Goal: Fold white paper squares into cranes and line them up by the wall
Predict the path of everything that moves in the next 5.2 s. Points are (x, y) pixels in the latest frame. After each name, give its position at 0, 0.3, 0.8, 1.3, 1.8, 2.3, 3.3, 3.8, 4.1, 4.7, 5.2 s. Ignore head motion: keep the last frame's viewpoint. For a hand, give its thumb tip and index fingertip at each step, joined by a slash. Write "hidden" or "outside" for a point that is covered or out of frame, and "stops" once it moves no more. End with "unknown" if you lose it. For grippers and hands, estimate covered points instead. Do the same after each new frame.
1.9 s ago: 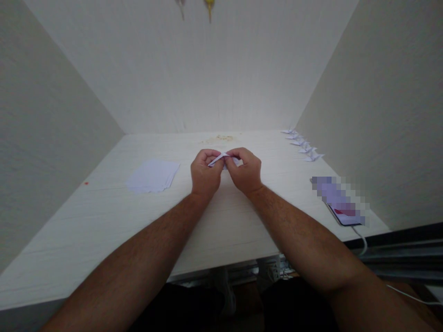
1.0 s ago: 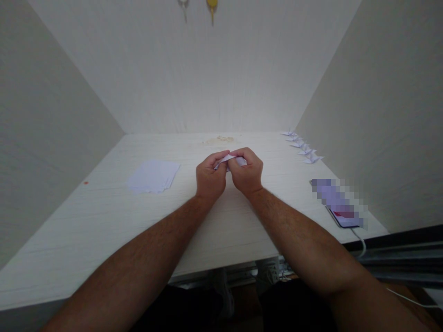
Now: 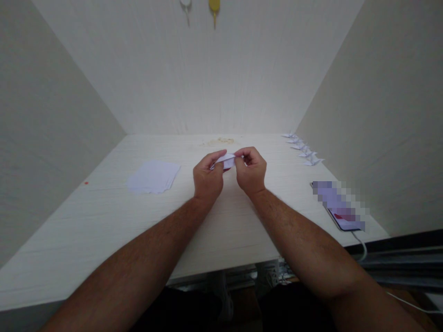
left hand: (223, 162)/(226, 152) (225, 162)/(225, 154) (222, 159)/(223, 157) (225, 165)/(222, 159) (225, 166)/(217, 164) (223, 167)/(218, 164) (221, 163)/(215, 162) (221, 163)/(215, 152) (221, 162)/(218, 156) (226, 162)/(223, 159) (228, 164)/(223, 159)
right hand: (239, 157)/(236, 157) (240, 158)/(235, 157) (231, 160)/(230, 156) (227, 161)/(233, 165) (227, 164)/(234, 166) (224, 170)/(226, 162) (225, 164)/(229, 162) (226, 160)/(229, 159) stops

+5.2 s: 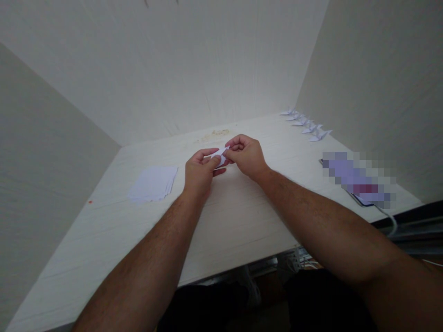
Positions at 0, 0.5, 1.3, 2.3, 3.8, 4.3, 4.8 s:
left hand: (224, 157)/(218, 152) (222, 156)/(217, 151) (223, 154)/(218, 153) (222, 150)/(218, 158) (224, 153)/(221, 161) stops
right hand: (222, 152)/(227, 148) (225, 145)/(227, 145) (219, 153)/(222, 149) (220, 153)/(228, 157) (221, 141)/(225, 154) (222, 152)/(227, 153) (223, 150)/(228, 152)

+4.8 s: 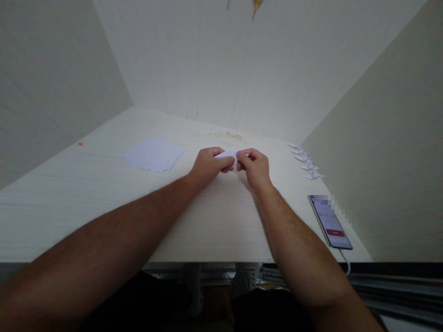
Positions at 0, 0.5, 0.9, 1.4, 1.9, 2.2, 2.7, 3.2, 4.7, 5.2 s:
left hand: (236, 160)/(232, 162) (232, 155)/(228, 156) (231, 153)/(223, 158) (224, 146)/(222, 149) (234, 156)/(229, 158) (234, 157)/(230, 158) (233, 156)/(230, 158) stops
right hand: (236, 152)/(238, 156) (235, 156)/(236, 160) (233, 156)/(235, 161) (233, 157)/(236, 162) (233, 155)/(235, 154) (235, 155)/(234, 152) (235, 156)/(232, 155) (234, 155)/(234, 158) (235, 161)/(229, 159) (235, 161)/(227, 159)

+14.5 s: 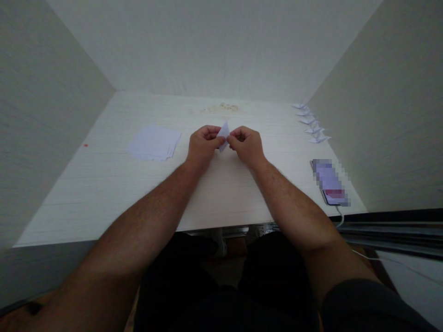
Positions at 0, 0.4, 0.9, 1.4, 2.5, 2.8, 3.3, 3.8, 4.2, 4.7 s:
left hand: (226, 140)/(223, 133) (225, 140)/(223, 142) (227, 139)/(223, 140) stops

